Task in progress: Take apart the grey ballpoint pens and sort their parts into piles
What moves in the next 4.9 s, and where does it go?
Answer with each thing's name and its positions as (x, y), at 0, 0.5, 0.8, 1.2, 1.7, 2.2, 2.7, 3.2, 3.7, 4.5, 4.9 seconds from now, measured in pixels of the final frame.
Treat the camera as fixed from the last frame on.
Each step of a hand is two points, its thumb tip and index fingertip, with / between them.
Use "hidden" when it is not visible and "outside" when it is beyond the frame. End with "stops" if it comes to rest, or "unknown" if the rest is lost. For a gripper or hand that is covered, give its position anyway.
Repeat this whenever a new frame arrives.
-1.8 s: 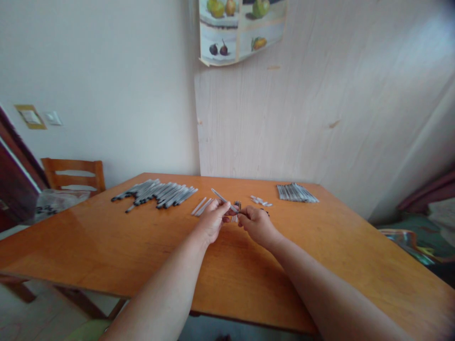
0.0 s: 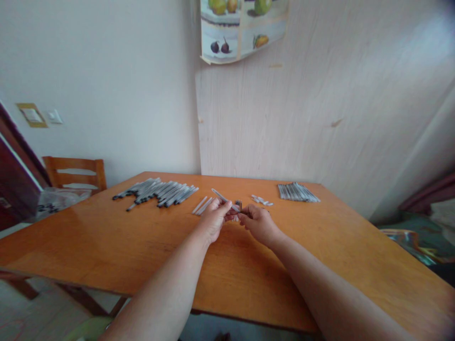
grey ballpoint pen: (225, 200) (224, 200) (224, 200) (224, 200) (224, 201) (221, 202) (219, 202) (219, 202) (223, 202) (211, 198) (200, 197)
small black pen end plug: hidden hidden hidden hidden hidden (242, 213) (275, 207) (274, 213) hidden hidden hidden
left hand: (233, 202)/(230, 204) (233, 202)/(229, 204) (232, 202)/(229, 204) (234, 202)/(229, 205) (233, 203)/(229, 205) (229, 201)/(226, 204) (225, 200)/(224, 204) (226, 201)/(224, 204) (230, 202)/(228, 205) (219, 197)/(217, 200) (205, 194)/(204, 198)
right hand: (239, 216)/(241, 219) (240, 216)/(240, 219) (240, 213)/(240, 221) (240, 216)/(241, 216) (242, 215)/(241, 217) (244, 217)/(244, 217) (273, 211)/(273, 213) (275, 216)/(274, 217) (250, 211)/(250, 215) (249, 215)/(249, 219) (256, 214)/(256, 217)

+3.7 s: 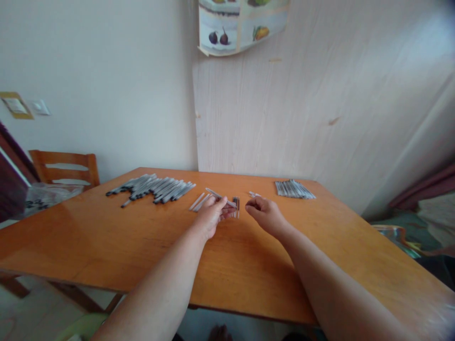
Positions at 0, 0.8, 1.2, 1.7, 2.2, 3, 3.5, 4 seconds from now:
grey ballpoint pen: (220, 198) (208, 194) (197, 194) (206, 195) (206, 195) (206, 194) (195, 190) (195, 188)
thin black ink refill: hidden (231, 204) (239, 199) (244, 202) (243, 206) (238, 207) stops
left hand: (228, 198)/(226, 201) (217, 193)/(215, 197) (202, 191)/(202, 194) (211, 194)/(211, 197) (212, 195)/(213, 198) (215, 196)/(213, 198) (205, 195)/(203, 192) (196, 195)/(194, 193)

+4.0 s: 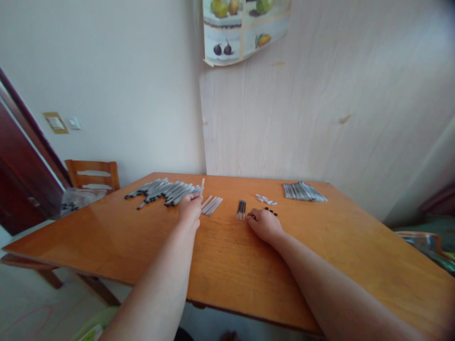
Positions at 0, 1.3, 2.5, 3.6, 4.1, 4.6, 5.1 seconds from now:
grey ballpoint pen: (202, 191) hidden (203, 205) stops

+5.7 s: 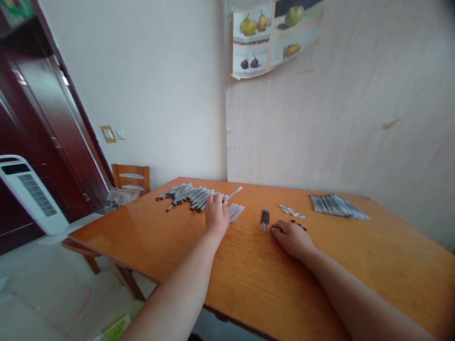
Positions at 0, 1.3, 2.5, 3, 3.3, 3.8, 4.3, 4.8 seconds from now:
grey ballpoint pen: (229, 196) (288, 218) (280, 223) (280, 225) (281, 226) (282, 226) (281, 225) (274, 218)
left hand: (224, 203)/(226, 201) (279, 228)/(281, 228) (279, 235)/(280, 227) (282, 234)/(280, 230) (282, 234)/(282, 232) (283, 232)/(285, 229) (284, 230)/(288, 227) (275, 224)/(277, 226)
right hand: (275, 229)/(274, 233) (300, 206)/(294, 210) (283, 213)/(281, 222) (285, 210)/(283, 221) (285, 210)/(286, 221) (286, 210)/(286, 220) (285, 209)/(285, 219) (323, 199)/(321, 205)

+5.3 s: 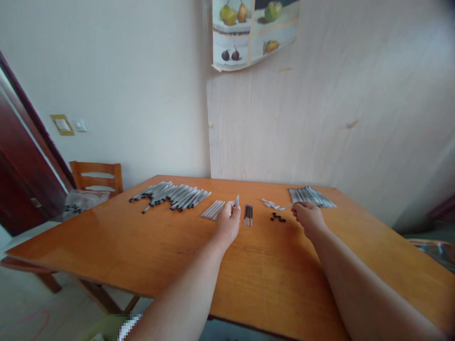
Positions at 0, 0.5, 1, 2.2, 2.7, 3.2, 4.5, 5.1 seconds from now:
right hand: (293, 208)/(292, 209) (290, 214)/(289, 215) (292, 211)/(288, 211) (256, 219)/(261, 229) (248, 226)/(253, 237) (251, 220)/(251, 232) (252, 222)/(253, 231) (252, 221)/(255, 233)

